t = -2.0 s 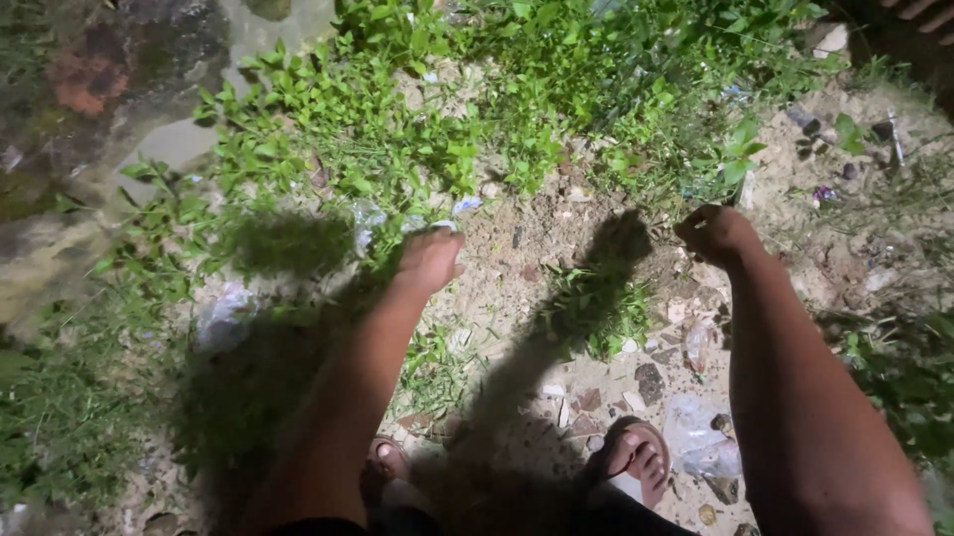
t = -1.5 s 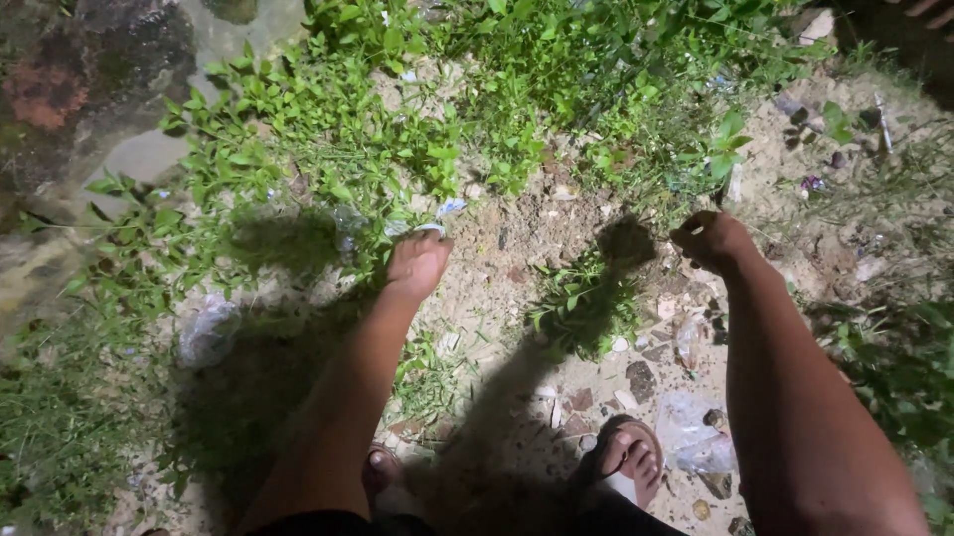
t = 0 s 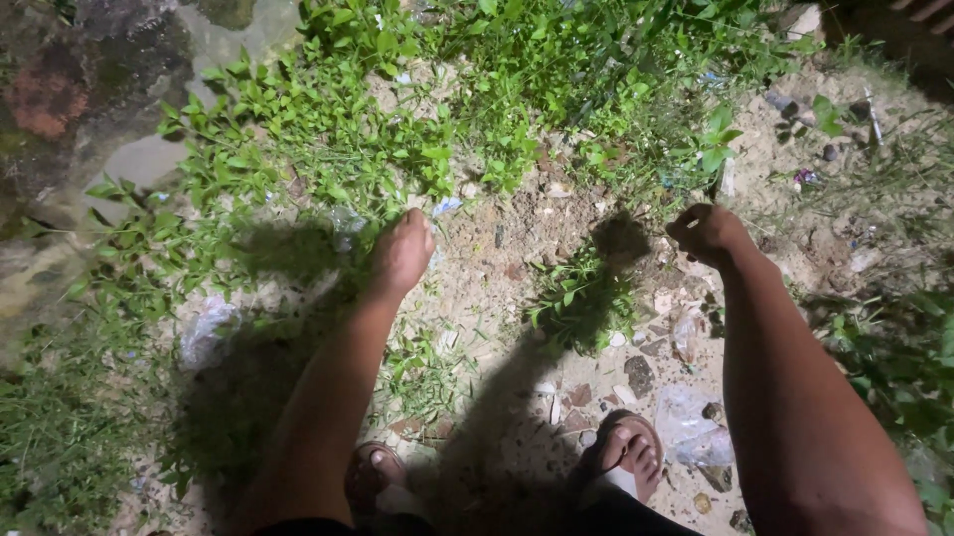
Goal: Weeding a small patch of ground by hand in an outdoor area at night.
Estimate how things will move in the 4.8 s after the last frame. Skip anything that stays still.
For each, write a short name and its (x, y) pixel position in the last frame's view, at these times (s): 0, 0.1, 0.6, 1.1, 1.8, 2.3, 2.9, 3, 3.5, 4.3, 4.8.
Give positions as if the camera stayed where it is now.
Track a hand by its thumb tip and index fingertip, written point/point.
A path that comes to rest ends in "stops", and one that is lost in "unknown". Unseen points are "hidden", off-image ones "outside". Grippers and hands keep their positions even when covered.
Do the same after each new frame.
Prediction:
left hand: (426, 237)/(421, 236) (429, 233)/(424, 232) (449, 263)/(452, 263) (438, 263)/(438, 261) (448, 252)/(445, 259) (431, 264)/(432, 270) (532, 296)/(531, 290) (566, 297)/(561, 288) (550, 285)/(542, 293) (472, 236)/(475, 225) (456, 217)/(457, 214)
right hand: (674, 227)/(679, 228) (671, 230)/(676, 229) (675, 237)/(681, 234) (676, 241)/(683, 240) (677, 236)/(683, 235) (674, 232)/(680, 230) (683, 235)/(689, 232) (686, 235)/(692, 232) (699, 236)/(702, 233) (675, 228)/(679, 229) (673, 239)/(681, 240)

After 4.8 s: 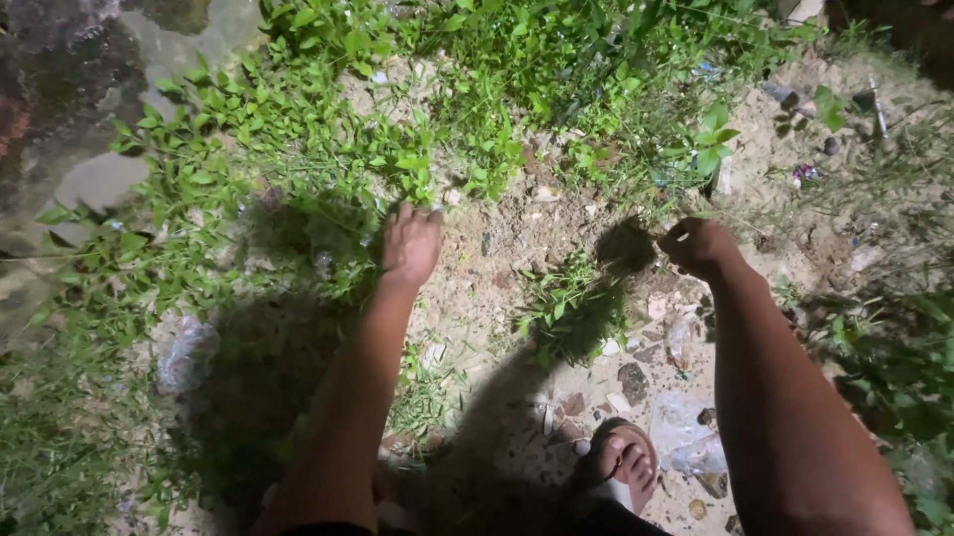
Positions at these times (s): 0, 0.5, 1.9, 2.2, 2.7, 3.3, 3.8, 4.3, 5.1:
small blue-white plastic scrap: hidden hidden hidden hidden hidden (452, 280) hidden hidden (422, 300)
left hand: (436, 229)/(437, 224) (452, 228)/(450, 213) (436, 210)/(439, 209) (440, 209)/(436, 198) (443, 219)/(439, 222) (439, 266)/(438, 268) (432, 287)/(426, 285) (509, 304)/(496, 287) (393, 237)/(383, 245)
right hand: (663, 244)/(671, 243) (668, 255)/(674, 255) (664, 253)/(670, 252) (646, 246)/(652, 247) (647, 236)/(650, 234) (645, 229)/(650, 224) (645, 221)/(650, 217) (653, 209)/(659, 202) (616, 201)/(618, 204)

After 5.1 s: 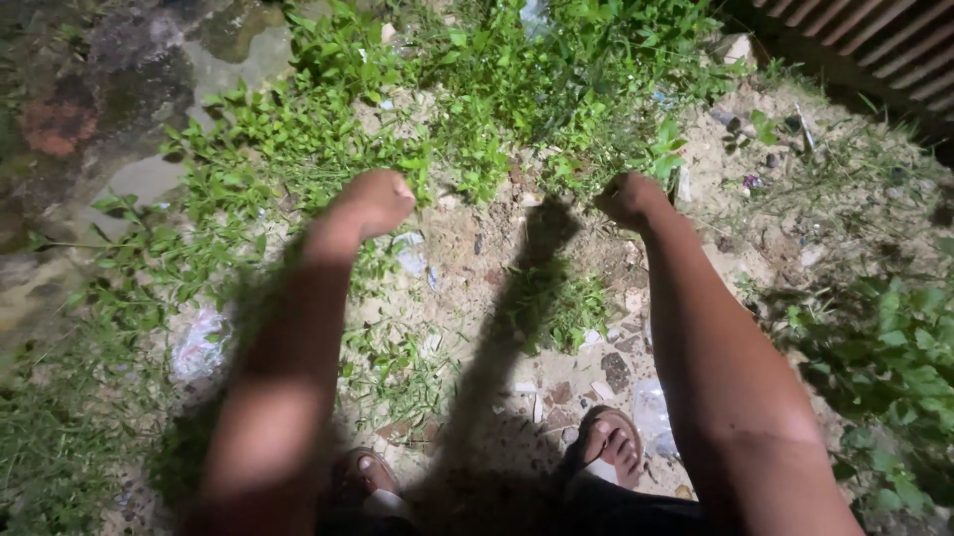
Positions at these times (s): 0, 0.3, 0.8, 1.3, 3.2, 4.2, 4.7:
left hand: (416, 210)/(406, 220) (369, 200)/(360, 215) (357, 224)/(361, 228) (377, 225)/(378, 214) (360, 219)/(362, 219) (343, 231)/(340, 222) (333, 237)/(329, 233)
right hand: (603, 200)/(605, 206) (606, 207)/(611, 207) (576, 239)/(584, 238) (525, 277)/(533, 271) (442, 370)/(462, 354) (419, 425)/(397, 410) (404, 429)/(421, 424)

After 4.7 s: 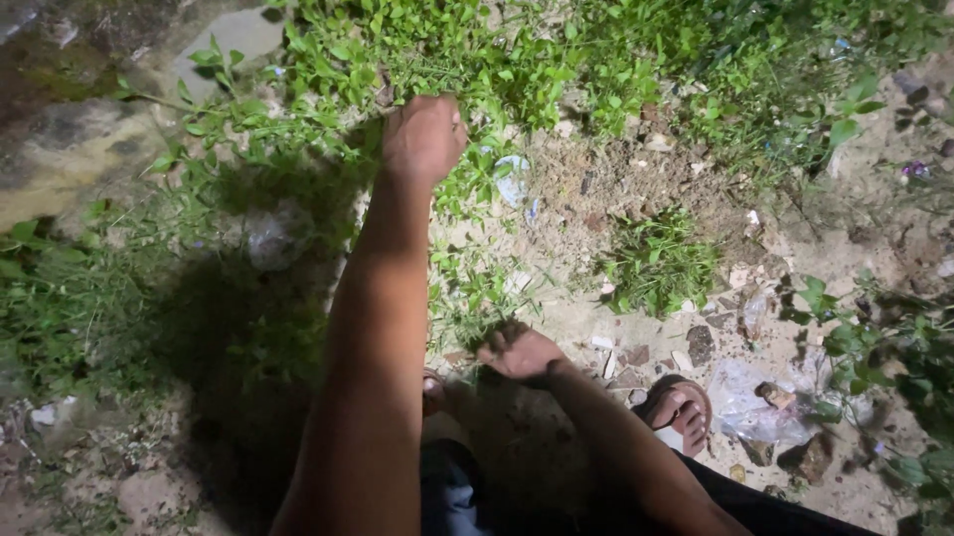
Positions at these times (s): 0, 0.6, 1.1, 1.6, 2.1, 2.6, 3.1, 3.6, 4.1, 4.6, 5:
left hand: (457, 135)/(453, 130) (430, 144)/(423, 138) (414, 145)/(409, 145) (419, 147)/(409, 144) (431, 155)/(428, 153) (427, 153)/(426, 152) (424, 154)/(419, 154) (427, 147)/(422, 150) (493, 150)/(485, 146) (486, 174)/(489, 181) (480, 148)/(457, 121)
right hand: (479, 352)/(491, 350) (498, 351)/(497, 339) (485, 324)/(472, 318) (491, 320)/(478, 299) (470, 326)/(488, 330) (481, 331)/(492, 343) (492, 328)/(505, 337) (469, 321)/(479, 328) (458, 290)/(461, 296) (467, 307)/(467, 313) (462, 319)/(463, 326)

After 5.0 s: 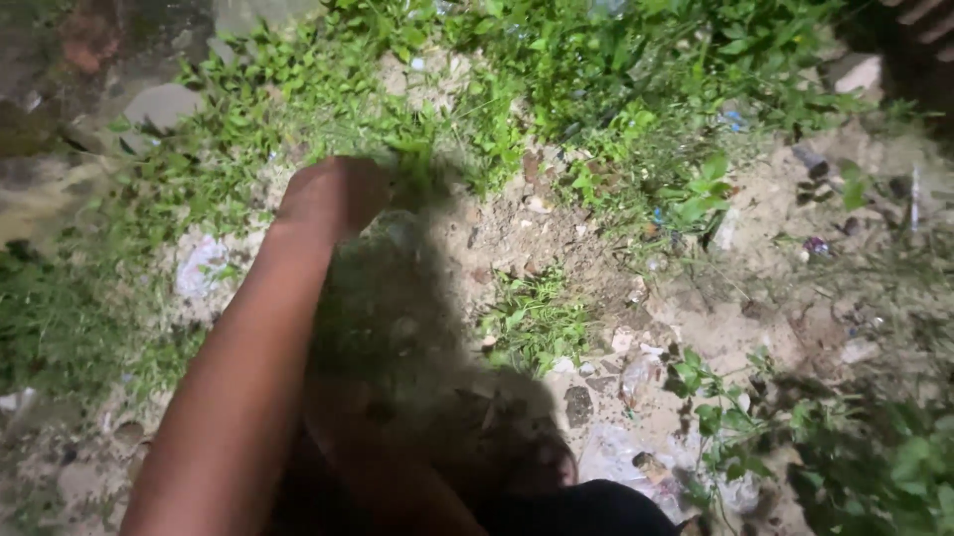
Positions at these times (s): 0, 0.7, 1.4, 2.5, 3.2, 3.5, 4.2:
left hand: (380, 229)/(362, 201) (411, 269)/(406, 261) (413, 297)/(418, 291) (414, 289)/(421, 291) (395, 302)/(400, 301) (392, 305)/(389, 305) (320, 267)/(326, 275)
right hand: (394, 372)/(397, 377) (419, 355)/(421, 350) (400, 399)/(418, 378) (600, 306)/(617, 311) (584, 312)/(596, 318) (577, 313)/(598, 320) (553, 298)/(565, 309)

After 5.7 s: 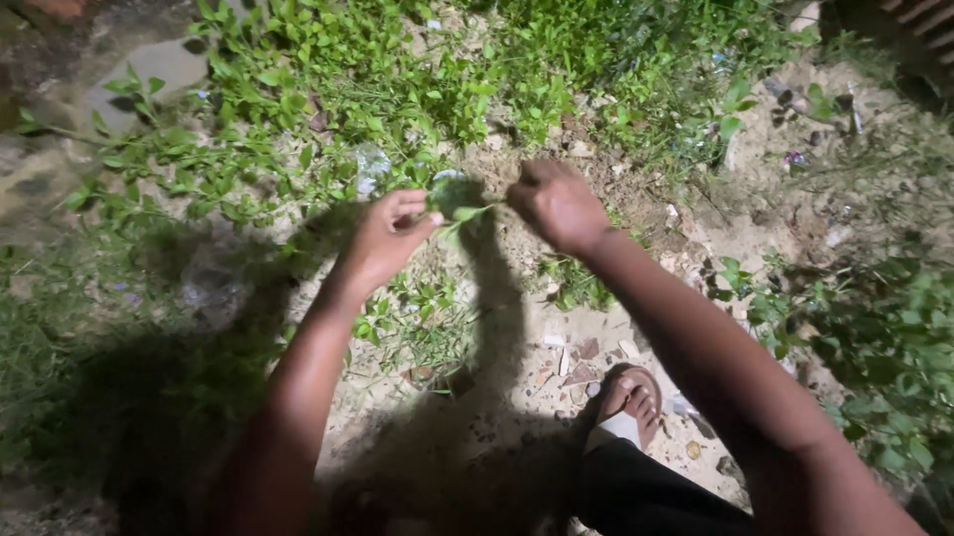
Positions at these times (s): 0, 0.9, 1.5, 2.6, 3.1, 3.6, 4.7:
left hand: (436, 221)/(419, 196) (427, 242)/(423, 263) (436, 277)/(443, 267) (424, 324)/(425, 322) (425, 333)/(425, 333) (443, 371)/(411, 368) (405, 322)/(401, 330)
right hand: (521, 214)/(531, 217) (585, 208)/(594, 234) (570, 260)/(576, 257) (513, 360)/(512, 344) (480, 408)/(476, 384) (455, 422)/(451, 408) (474, 377)/(454, 363)

